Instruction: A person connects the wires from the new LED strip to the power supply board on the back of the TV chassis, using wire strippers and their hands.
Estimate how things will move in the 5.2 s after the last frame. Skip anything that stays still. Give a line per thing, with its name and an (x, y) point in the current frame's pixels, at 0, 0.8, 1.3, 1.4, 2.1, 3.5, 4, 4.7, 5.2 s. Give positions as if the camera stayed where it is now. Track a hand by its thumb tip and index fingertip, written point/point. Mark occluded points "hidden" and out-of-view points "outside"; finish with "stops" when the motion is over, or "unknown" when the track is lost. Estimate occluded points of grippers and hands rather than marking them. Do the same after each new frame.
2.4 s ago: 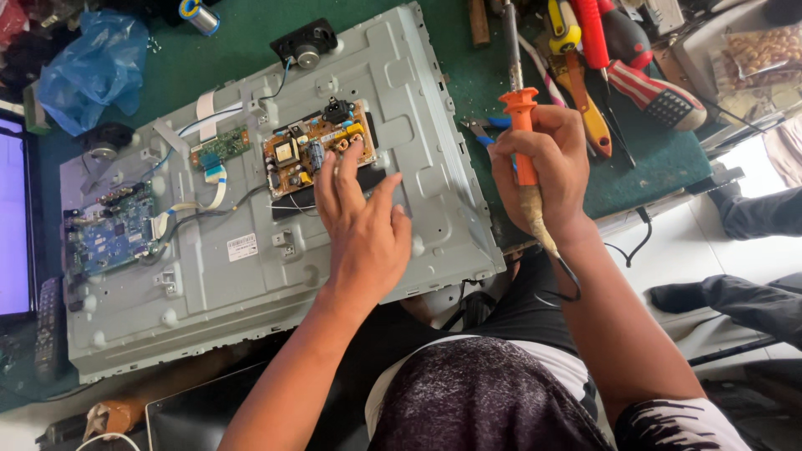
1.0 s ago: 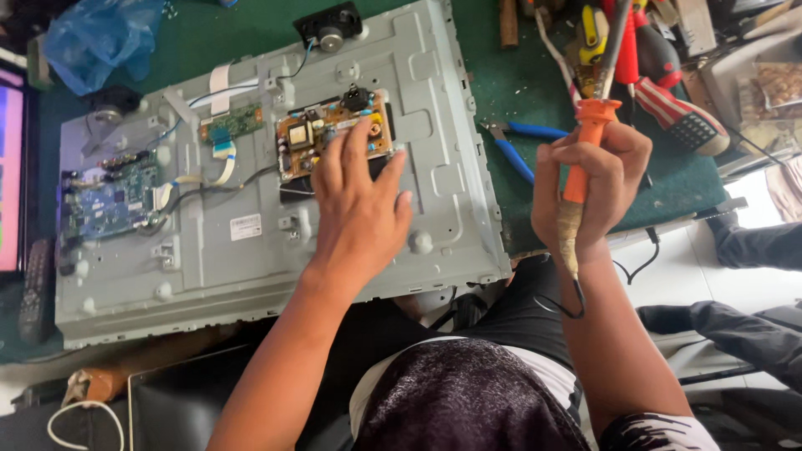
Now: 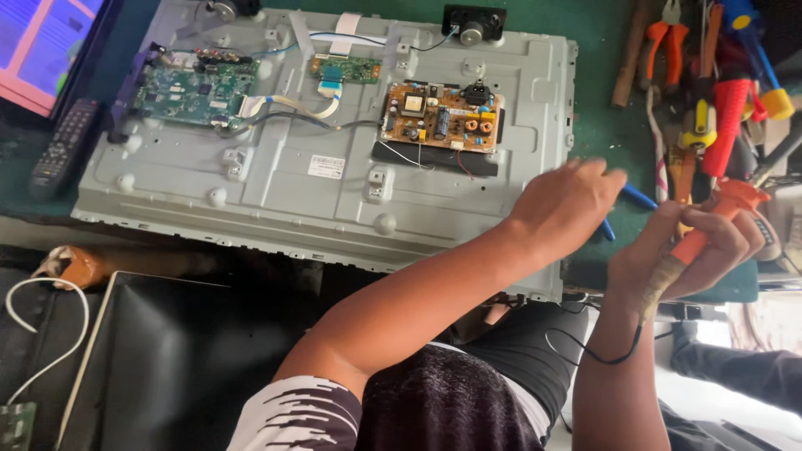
orange soldering iron: (717, 215) outside outside outside outside stops
blue-handled wire cutters: (619, 203) (619, 203) (619, 203) (619, 203) (619, 203) (488, 171) (678, 206) (617, 196) (494, 171)
thin white wire: (402, 157) (402, 157) (402, 157) (402, 157) (419, 155) (446, 151) (440, 148) (444, 148) (449, 149)
left hand: (589, 205)/(601, 206) (472, 321)/(484, 336) (367, 271)/(376, 272) (351, 238)/(359, 235) (401, 151)/(403, 156) (442, 159)/(442, 153) (440, 156)/(438, 155) (441, 155)/(438, 148) (447, 158)/(443, 153)
right hand: (681, 215)/(687, 230) (685, 26)/(676, 7) outside (655, 16)/outside (613, 196)/(631, 200) (476, 188)/(490, 187) (650, 226)/(689, 188) (581, 215)/(621, 192) (474, 182)/(495, 186)

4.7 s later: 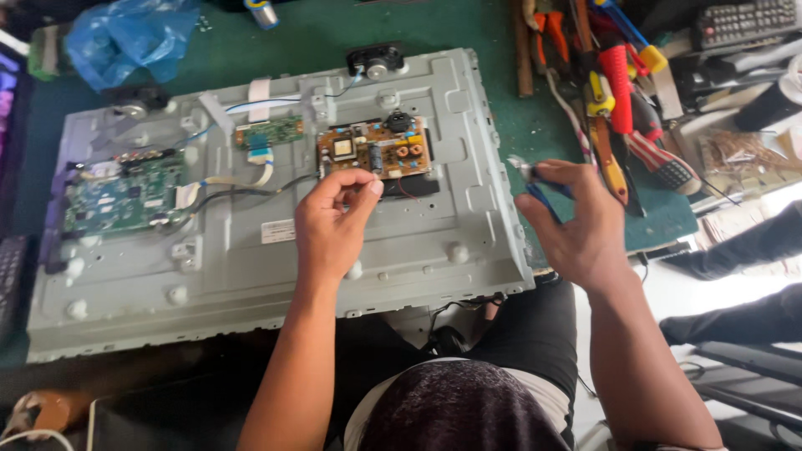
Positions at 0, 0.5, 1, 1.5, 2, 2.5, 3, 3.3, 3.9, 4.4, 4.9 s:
blue-handled wire cutters: (539, 185) (427, 197) (419, 195) (419, 193) (559, 124) (536, 159) stops
thin white wire: (378, 183) (382, 184) (381, 181) (385, 183) (387, 197) (407, 200) stops
left hand: (377, 192)/(372, 186) (382, 194)/(378, 190) (383, 194)/(380, 191) (386, 193)/(381, 190) (384, 202)/(385, 204) (402, 217)/(409, 210) (401, 215)/(405, 210) (402, 214)/(406, 209) (402, 218)/(406, 212) (400, 215)/(404, 211) (404, 219)/(407, 181)
right hand: (518, 207)/(545, 178) (413, 209)/(434, 207) (407, 207)/(430, 211) (415, 203)/(436, 209) (554, 132)/(573, 153) (478, 191)/(482, 183) (430, 224)/(424, 206) (426, 215)/(424, 208) (437, 212)/(434, 204) (428, 225)/(421, 208) (429, 208)/(426, 201)

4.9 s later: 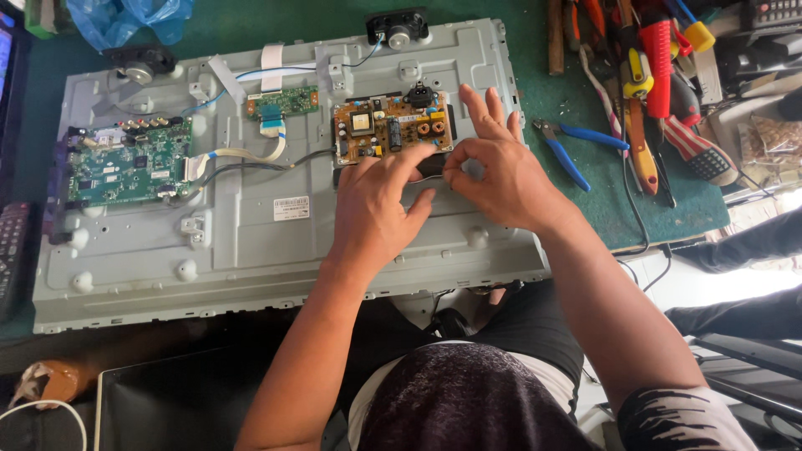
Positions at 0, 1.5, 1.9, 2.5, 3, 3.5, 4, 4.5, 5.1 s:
thin white wire: (430, 178) (438, 162) (437, 163) (439, 165) (436, 156) stops
left hand: (426, 197)/(432, 157) (432, 170)/(434, 172) stops
right hand: (451, 187)/(449, 179) (448, 159)/(447, 159) (440, 161)/(444, 158) (453, 164)/(458, 169) (455, 156)/(445, 162) (447, 163)/(451, 169) (458, 156)/(452, 163) (443, 161)/(446, 163) (457, 153)/(451, 166)

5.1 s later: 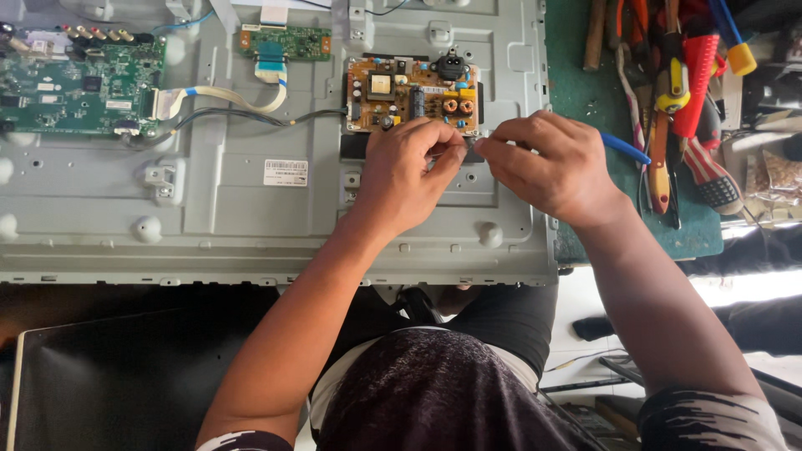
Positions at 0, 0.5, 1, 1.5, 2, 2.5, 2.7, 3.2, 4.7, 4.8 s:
thin white wire: (470, 143) (466, 145) (469, 147) (464, 146) (470, 147) (464, 146) (466, 147) (474, 140) (468, 168) (468, 168)
left hand: (466, 155)/(464, 155) (470, 156)/(467, 158) (469, 155)/(466, 159) (470, 156)/(465, 160) (469, 156)/(465, 160) (467, 157)/(466, 155) (467, 159)/(466, 154) (465, 156)/(467, 152) (452, 183)/(470, 127) (436, 204)/(460, 129)
right hand: (497, 143)/(489, 157) (477, 149)/(480, 154) (499, 147)/(488, 154) (481, 153)/(480, 155) (499, 145)/(498, 144) (483, 151)/(477, 153) (479, 152)/(479, 156) (498, 146)/(489, 149) (502, 176)/(508, 158) (542, 206)/(554, 178)

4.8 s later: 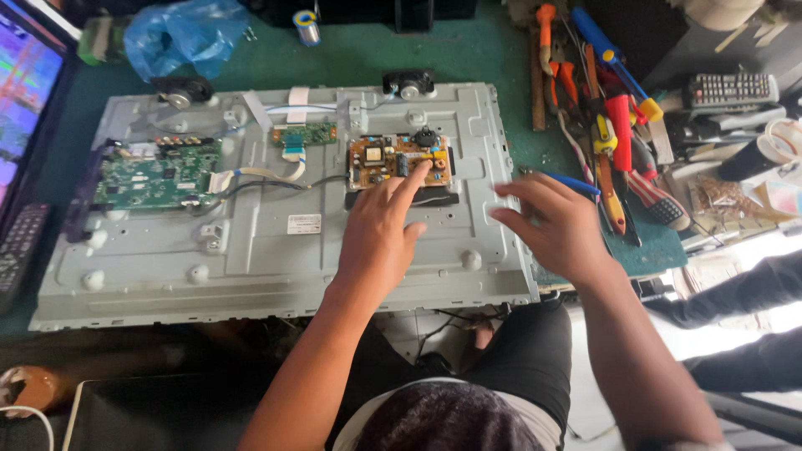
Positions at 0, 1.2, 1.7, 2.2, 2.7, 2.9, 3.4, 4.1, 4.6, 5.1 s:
thin red wire: hidden hidden hidden hidden hidden hidden (396, 181) (408, 169) (434, 156) (443, 167)
left hand: (417, 235)/(423, 174) (336, 376)/(340, 338) unknown

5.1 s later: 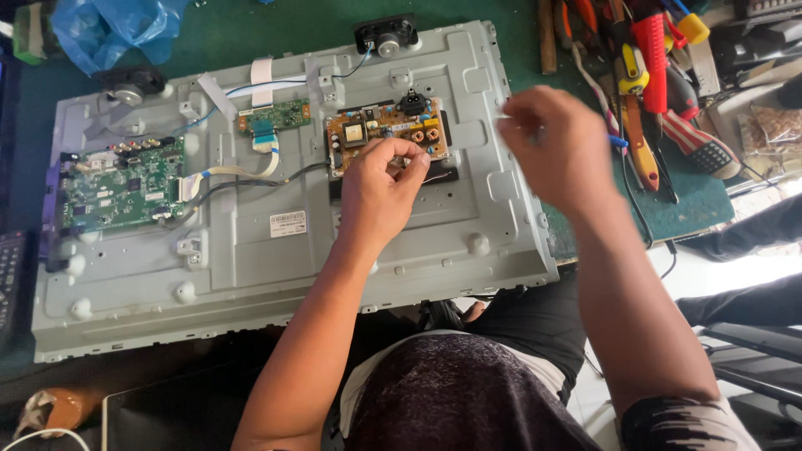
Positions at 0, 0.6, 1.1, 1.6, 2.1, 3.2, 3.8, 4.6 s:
blue-handled wire cutters: (614, 142) (613, 96) (490, 173) (459, 170) (453, 168) (457, 170) (623, 134) (652, 125)
right hand: (503, 137)/(507, 122) (614, 117)/(605, 144) (475, 184)/(492, 186) (447, 182)/(469, 188) (446, 183)/(468, 190) (452, 180)/(479, 198) (608, 150)/(614, 118) (637, 140)/(656, 86)

